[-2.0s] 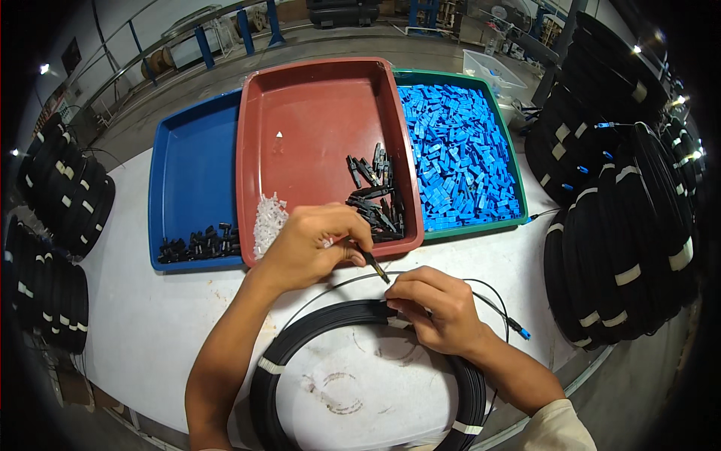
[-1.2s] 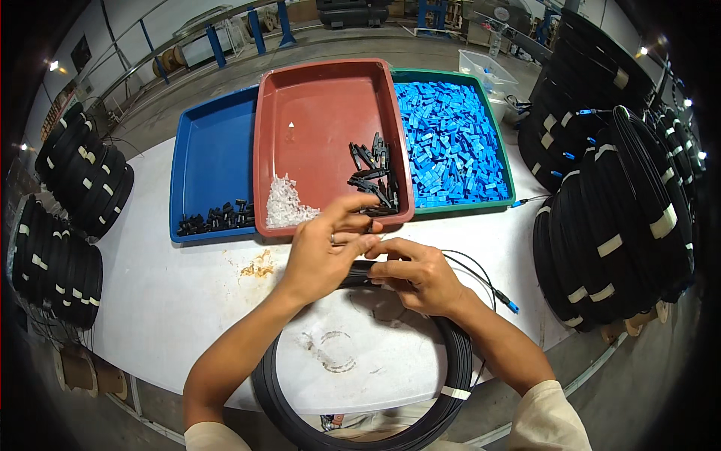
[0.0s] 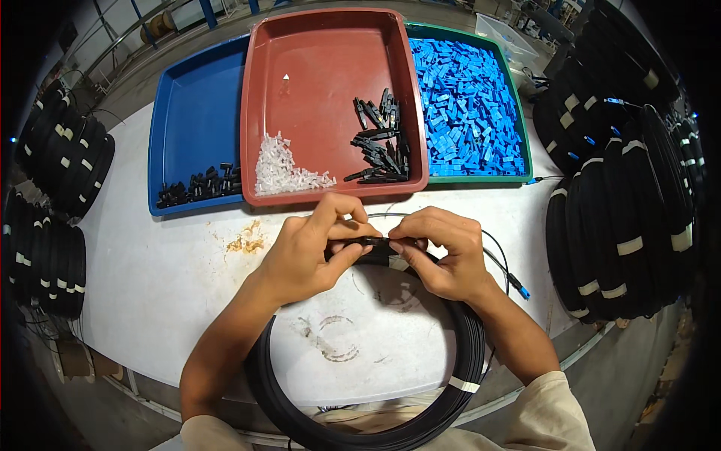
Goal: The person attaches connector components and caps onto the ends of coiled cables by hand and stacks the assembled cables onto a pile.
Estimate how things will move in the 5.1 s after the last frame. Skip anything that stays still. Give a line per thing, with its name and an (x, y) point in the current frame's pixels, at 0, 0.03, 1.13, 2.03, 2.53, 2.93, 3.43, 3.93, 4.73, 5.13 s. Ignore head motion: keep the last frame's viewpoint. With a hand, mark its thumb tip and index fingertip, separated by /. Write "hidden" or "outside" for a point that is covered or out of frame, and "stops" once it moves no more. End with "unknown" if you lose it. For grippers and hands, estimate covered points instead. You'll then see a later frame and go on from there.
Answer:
black connector body: (365, 241) (365, 241) (381, 257) (371, 251) (355, 245) (359, 245) (366, 249) (371, 247) (381, 256) (379, 250)
left hand: (360, 249)/(356, 214) (360, 248)/(356, 215) (364, 254)/(368, 256) (370, 258)/(371, 242) (366, 253)/(367, 237) (370, 253)/(370, 241) (381, 258)/(379, 243) (374, 253)/(372, 240) (380, 264)/(380, 254) (377, 260)/(376, 248)
right hand: (400, 244)/(394, 235) (400, 244)/(394, 235) (394, 258)/(387, 251) (394, 257)/(391, 249) (397, 255)/(392, 235) (405, 253)/(400, 243) (407, 261)/(401, 237) (403, 252)/(402, 236) (405, 255)/(403, 245) (404, 257)/(402, 240)

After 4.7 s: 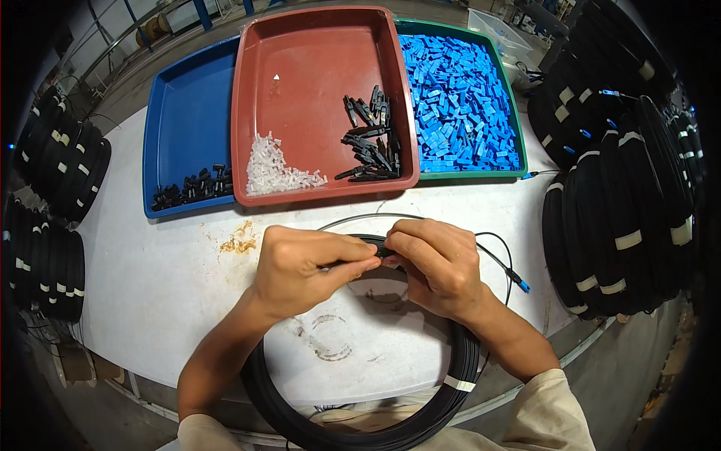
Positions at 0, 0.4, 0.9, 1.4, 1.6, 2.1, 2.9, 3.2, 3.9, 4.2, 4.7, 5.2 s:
left hand: (371, 262)/(370, 251) (367, 258)/(366, 246) (370, 262)/(369, 249) (367, 260)/(368, 250) (370, 259)/(367, 250) (371, 259)/(374, 248) (359, 253)/(341, 206) (357, 251)/(327, 199) (308, 189)/(307, 172) (299, 181)/(303, 165) (288, 173)/(297, 169) (298, 178)/(304, 175)
right hand: (396, 252)/(393, 242) (395, 255)/(392, 237) (395, 259)/(388, 242) (394, 256)/(389, 241) (403, 256)/(395, 239) (398, 254)/(389, 240) (407, 260)/(374, 239) (403, 261)/(374, 234) (399, 262)/(377, 249) (400, 267)/(380, 252) stops

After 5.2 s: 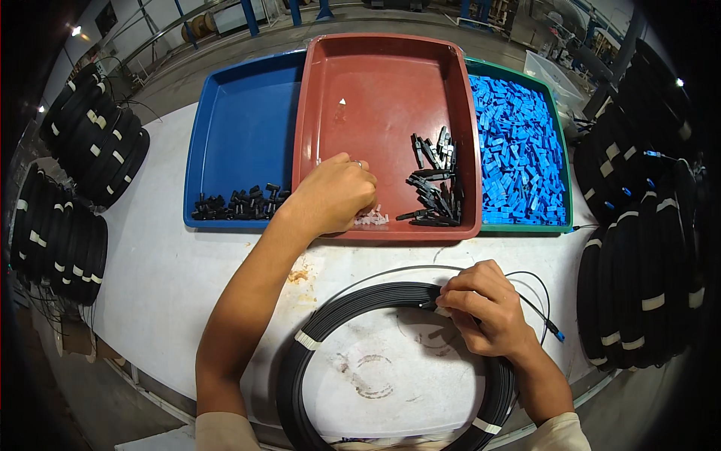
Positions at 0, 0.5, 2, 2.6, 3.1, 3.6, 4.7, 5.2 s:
coiled black cable: (395, 375) (395, 378) (404, 388) (401, 388) (403, 389) (404, 386) (407, 387) (414, 396)
black connector body: (430, 306) (432, 298) (439, 288) (440, 289) (435, 297) (435, 308) (429, 308) (421, 303)
small clear plastic cap: hidden (376, 207) (427, 285) (432, 290) (414, 302) (424, 312) (415, 312) (406, 306)
left hand: (355, 210)/(361, 208) (376, 211)/(378, 203) (411, 288)/(419, 278) (421, 295)/(432, 277) (419, 318)/(428, 287) (415, 333)/(417, 308) (420, 329)/(416, 303) (412, 342)/(408, 282)
right hand: (452, 314)/(442, 302) (455, 307)/(445, 296) (456, 296)/(452, 283) (458, 295)/(453, 288) (445, 299)/(453, 289) (441, 311)/(450, 303) (440, 307)/(449, 301) (432, 307)/(430, 293)

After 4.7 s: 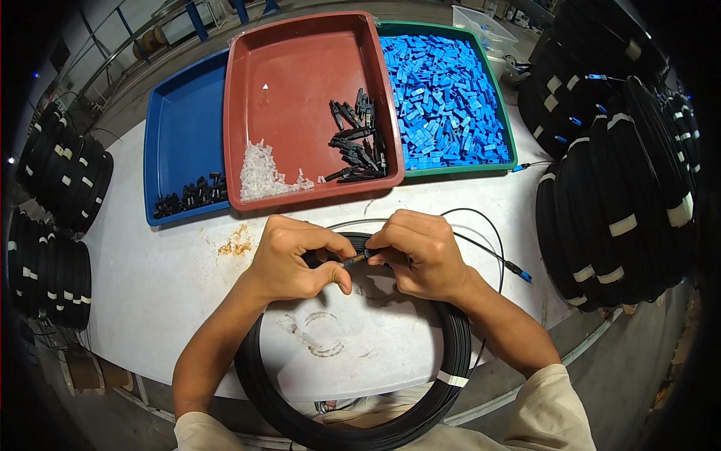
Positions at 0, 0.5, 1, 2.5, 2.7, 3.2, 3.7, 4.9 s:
coiled black cable: (353, 342) (361, 350) (365, 334) (373, 321) (373, 322) (371, 325) (354, 342) (347, 338)
black connector body: (360, 258) (346, 252) (335, 267) (339, 275) (337, 275) (340, 276) (350, 253) (356, 250)
small clear plastic cap: (347, 264) (331, 257) (323, 271) (326, 278) (324, 278) (328, 281) (333, 256) (341, 248)
blue connector housing: hidden hidden hidden hidden hidden (436, 137) (346, 186) (324, 249)
left hand: (357, 281)/(346, 255) (332, 287)/(333, 235) (388, 196)/(381, 177) (430, 149)/(450, 149) (432, 143)/(448, 146) (428, 145)/(433, 134) (354, 205)/(350, 186) (343, 258)/(321, 251)
right hand: (374, 257)/(378, 248) (363, 257)/(356, 242) (362, 275)/(350, 259) (352, 280)/(359, 265) (353, 279)/(358, 265) (355, 281)/(360, 268) (377, 264)/(364, 247) (374, 273)/(358, 255)

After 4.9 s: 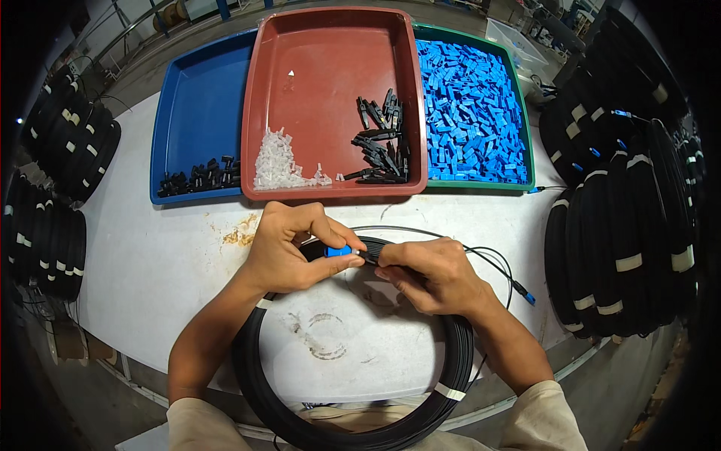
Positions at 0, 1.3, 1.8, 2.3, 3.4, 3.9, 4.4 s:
black connector body: (371, 256) (390, 239) (388, 242) (386, 246) (376, 246) (376, 262) (378, 255)
small clear plastic cap: (356, 251) (374, 238) (372, 242) hidden (340, 245) (337, 265) (337, 257)
blue connector housing: (339, 251) (349, 228) (354, 241) (361, 248) (355, 246) (352, 264) (355, 256)
left hand: (357, 262)/(336, 254) (344, 243)/(338, 224) (342, 247)/(347, 232) (350, 254)/(356, 239) (356, 257)/(336, 197) (360, 270)/(357, 208) (361, 267)/(350, 204)
right hand: (386, 281)/(373, 261) (397, 248)/(403, 231) (404, 246)/(403, 235) (399, 250)/(401, 239) (393, 254)/(400, 242) (396, 266)/(397, 255) (397, 260)/(397, 249)

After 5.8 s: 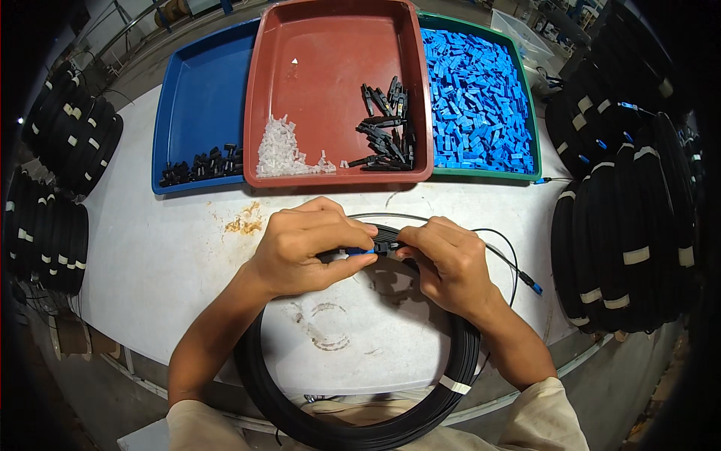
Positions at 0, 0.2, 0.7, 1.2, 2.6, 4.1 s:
left hand: (362, 255)/(367, 235) (366, 254)/(372, 240) (369, 262)/(373, 255) (376, 264)/(377, 258) (375, 270)/(373, 258) (378, 263)/(379, 264)
right hand: (403, 254)/(402, 241) (400, 254)/(400, 241) (404, 260)/(395, 241) (398, 262)/(393, 249) (399, 270)/(411, 264) (412, 266)/(405, 256)

